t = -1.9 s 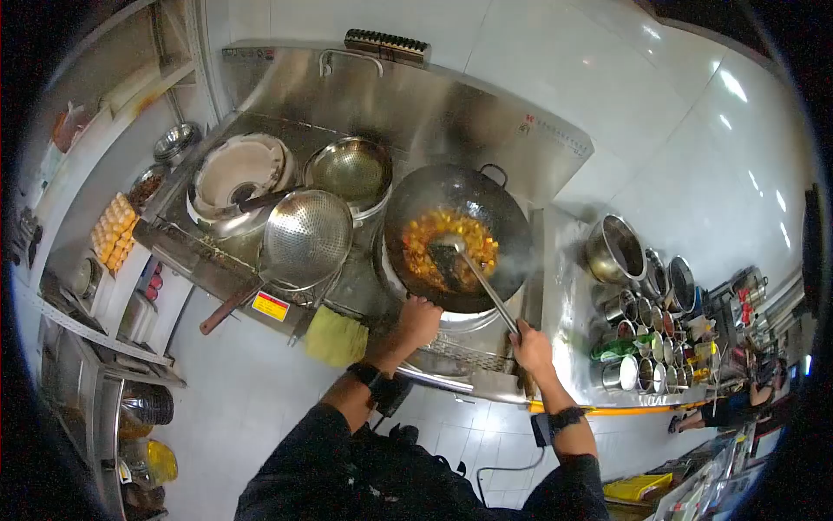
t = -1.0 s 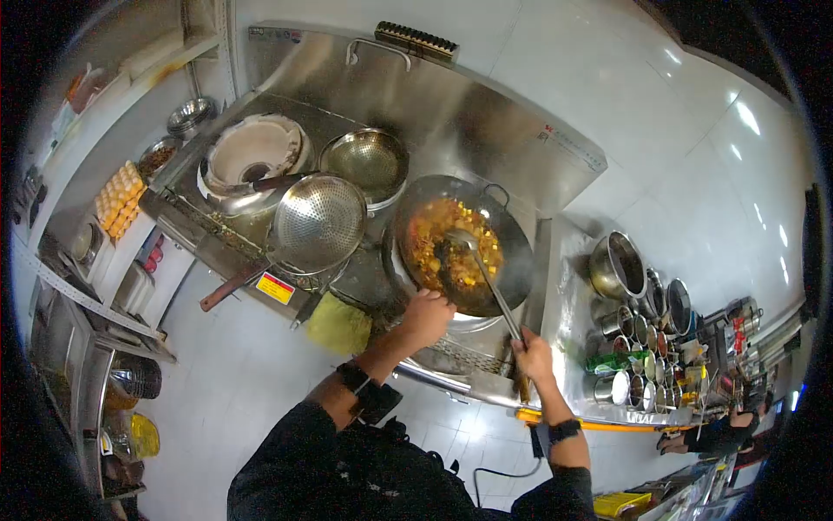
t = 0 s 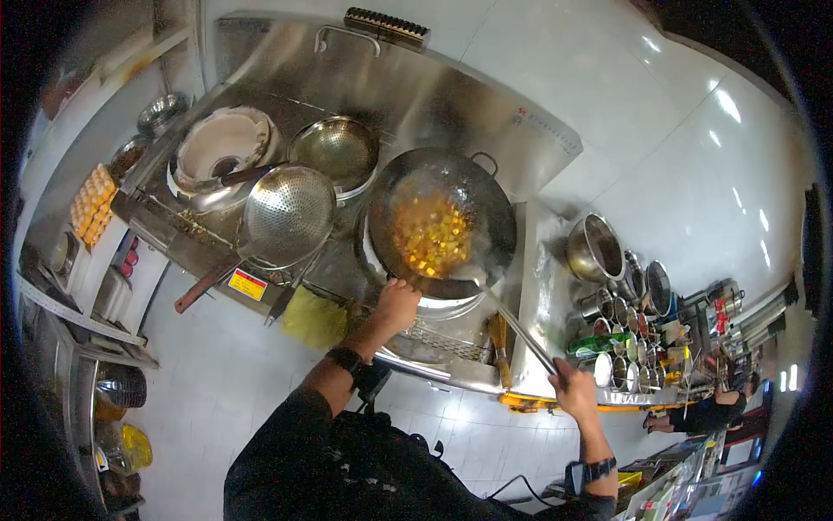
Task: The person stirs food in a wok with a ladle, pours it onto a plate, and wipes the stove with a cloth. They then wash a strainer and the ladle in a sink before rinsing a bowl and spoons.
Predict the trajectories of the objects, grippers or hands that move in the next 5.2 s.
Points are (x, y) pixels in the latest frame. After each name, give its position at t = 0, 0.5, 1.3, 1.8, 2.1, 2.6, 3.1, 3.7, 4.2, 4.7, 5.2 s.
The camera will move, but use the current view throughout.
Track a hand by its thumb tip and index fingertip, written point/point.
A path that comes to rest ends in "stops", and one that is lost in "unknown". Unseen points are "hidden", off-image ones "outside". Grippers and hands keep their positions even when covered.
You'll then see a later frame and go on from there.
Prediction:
long steel ladle: (513, 322) (465, 271) (474, 265) (477, 298) (478, 300) (478, 305) stops
left hand: (413, 302)/(413, 300) (416, 307)/(417, 307) (421, 307)/(422, 307) (424, 306)/(425, 301) (328, 312)/(329, 315) (330, 322)/(324, 321) (339, 329)/(330, 325) (324, 319)/(324, 299) (318, 299)/(322, 292) (336, 337)/(331, 315) (331, 341)/(328, 328)
right hand: (554, 378)/(556, 360) (496, 328)/(500, 315) (498, 324)/(504, 311) (489, 378)/(496, 368) (486, 378)/(492, 368) (489, 377)/(497, 366) (486, 379)/(492, 368) (484, 380)/(490, 370) (486, 385)/(492, 375) stops

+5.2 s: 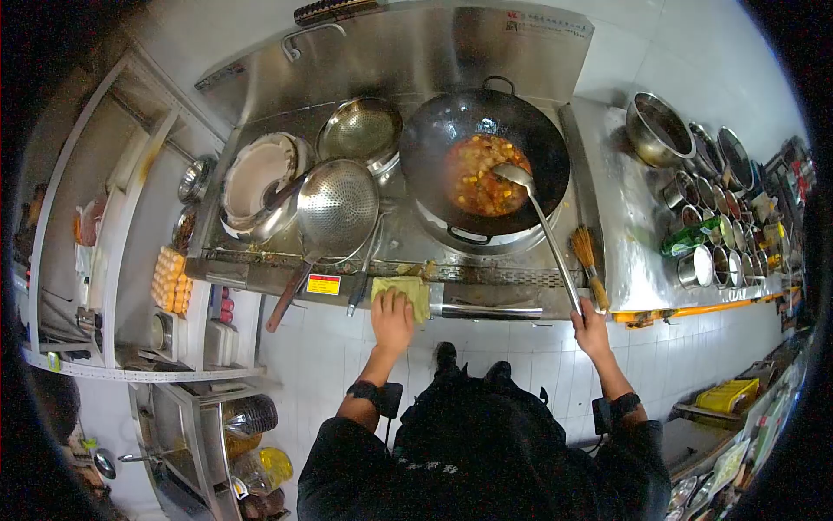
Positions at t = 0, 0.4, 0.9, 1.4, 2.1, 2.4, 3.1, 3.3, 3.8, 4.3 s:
long steel ladle: (548, 233) (548, 235) (563, 239) (594, 241) (529, 189) (591, 242) (545, 211) (580, 245) (516, 187) (565, 244)
left hand: (410, 309)/(403, 298) (417, 297)/(405, 278) (475, 252)/(477, 240) (490, 250)/(488, 250) (479, 250)/(481, 248) (478, 246)/(477, 243) (474, 245)/(473, 244) (475, 243)/(475, 241) (475, 247)/(476, 246) (476, 244)/(476, 239)
right hand: (574, 315)/(579, 305) (574, 316)/(578, 305) (606, 309)/(611, 295) (655, 300)/(656, 283) (576, 245)/(577, 232) (656, 302)/(655, 278) (610, 272)/(608, 251) (645, 306)/(645, 280) (562, 237)/(564, 220) (628, 306)/(627, 281)

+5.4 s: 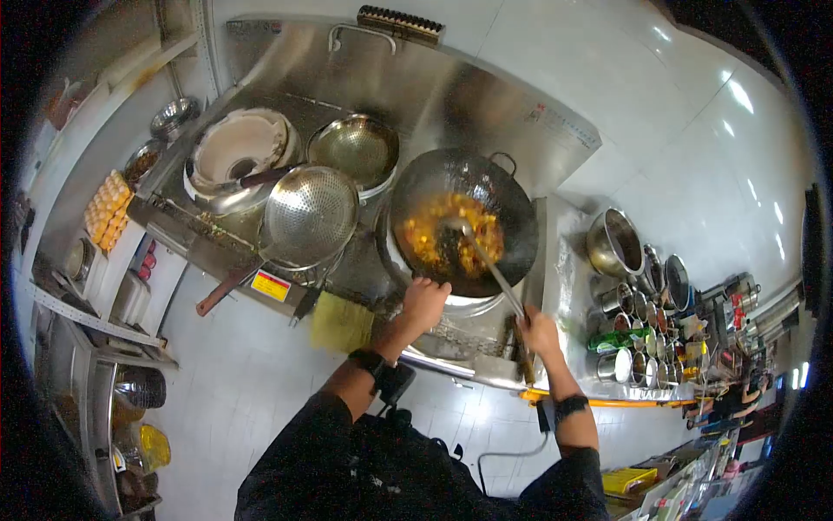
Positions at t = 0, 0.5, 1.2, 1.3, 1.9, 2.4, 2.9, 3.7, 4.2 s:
black wok: (462, 223) (465, 224) (464, 225) (464, 223) (466, 231) (465, 223) (471, 227) (480, 238) (486, 259)
long steel ladle: (491, 267) (546, 332) (531, 299) (542, 324) (508, 264) (510, 308) (497, 290) (530, 284) (544, 285)
left hand: (439, 298)/(441, 296) (438, 296)/(439, 294) (440, 300)/(440, 296) (441, 296)/(441, 294) (446, 299)/(448, 296) (444, 300)/(446, 296) (455, 303)/(451, 300) (454, 322)/(453, 319) (486, 324)/(483, 323)
right hand: (522, 325)/(527, 312) (587, 391)/(592, 371) (573, 362)/(577, 342) (585, 378)/(589, 360) (540, 329)/(544, 314) (550, 366)/(552, 349) (512, 360)/(518, 355) (534, 361)/(528, 369) (545, 364)/(538, 373)

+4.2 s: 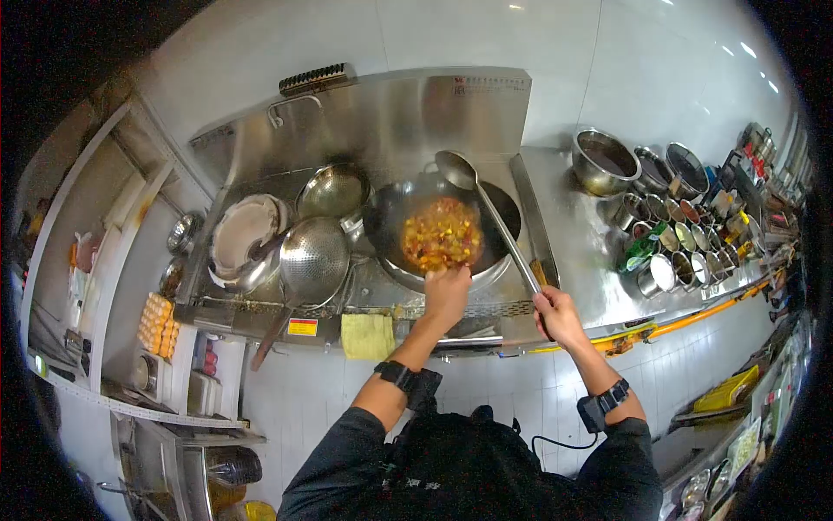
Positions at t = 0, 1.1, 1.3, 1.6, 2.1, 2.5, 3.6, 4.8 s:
black wok: (439, 227) (431, 208) (424, 207) stops
long steel ladle: (498, 224) (501, 274) (469, 242) (474, 235) (469, 248) (511, 258) (474, 266) (486, 222)
left hand: (467, 282)/(463, 282) (448, 296)/(440, 274) (439, 293)/(436, 273) stops
right hand: (536, 296)/(535, 307) (564, 319)/(565, 306) (520, 286)/(524, 278) (527, 285)/(530, 272) (521, 291)/(522, 278) (575, 300)/(574, 282) (529, 308)/(529, 292) (553, 258)/(548, 239)

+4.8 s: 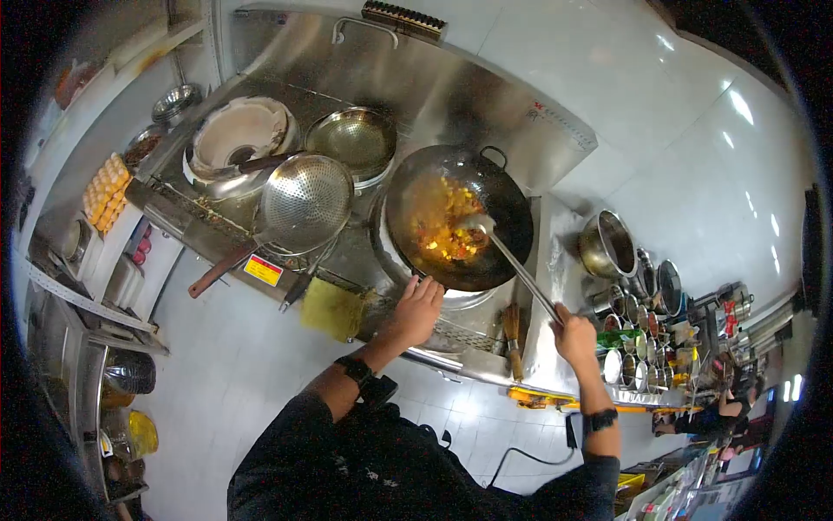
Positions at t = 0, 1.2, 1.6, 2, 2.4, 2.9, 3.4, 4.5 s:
long steel ladle: (512, 262) (490, 297) (502, 262) (499, 309) (505, 242) (519, 244) (463, 251) (512, 246)
right hand: (557, 326)/(559, 307) (529, 361)/(532, 345) (532, 335)/(536, 318) (544, 370)/(546, 355) (526, 317)/(534, 300) (528, 305)/(533, 299) (496, 317)/(501, 301) (526, 317)/(532, 304)

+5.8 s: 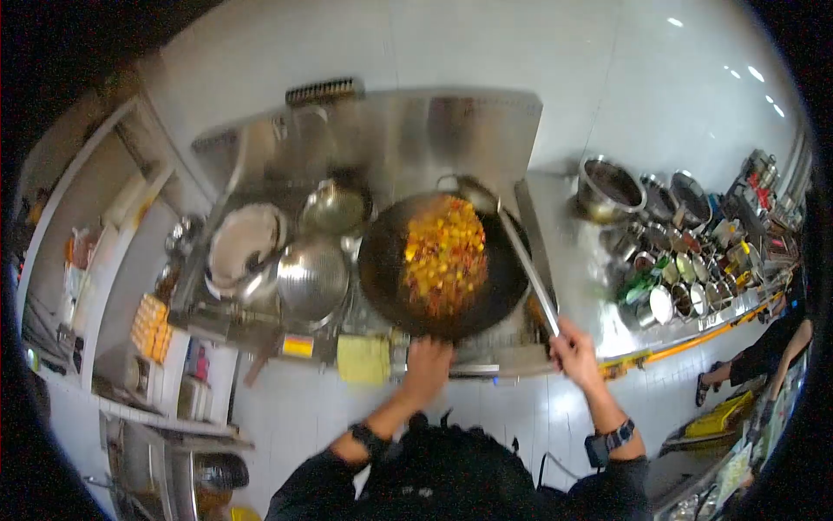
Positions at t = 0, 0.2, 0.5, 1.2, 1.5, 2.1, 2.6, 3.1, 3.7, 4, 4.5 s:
black wok: (444, 266) (445, 247) (446, 237) stops
long steel ladle: (519, 254) (517, 256) (498, 278) (493, 292) (495, 299) (497, 286) (502, 317) (501, 310) (503, 320) (493, 298) (492, 300)
yellow-green cloth: (363, 358) (363, 358) (363, 358) (359, 349) (391, 337) (427, 308) (409, 301) (405, 294) (397, 282) (428, 352) (410, 329)
left hand: (447, 356)/(447, 349) (450, 316)/(447, 308) (445, 371)/(447, 358) (361, 345)/(350, 335) (373, 333)/(392, 325) (428, 302)/(434, 306) (415, 289)/(419, 289) (443, 301)/(446, 297) (382, 277)/(404, 268) (415, 338)/(433, 326) (399, 309)/(419, 310)
right hand: (553, 343)/(552, 325) (553, 333)/(552, 315) (525, 349)/(527, 333) (524, 366)/(525, 354) (524, 367)/(525, 349) (507, 364)/(513, 352) (498, 378)/(504, 372) (499, 372)/(505, 367) (507, 376)/(512, 363) (517, 368)/(519, 352) (509, 375)/(511, 361)

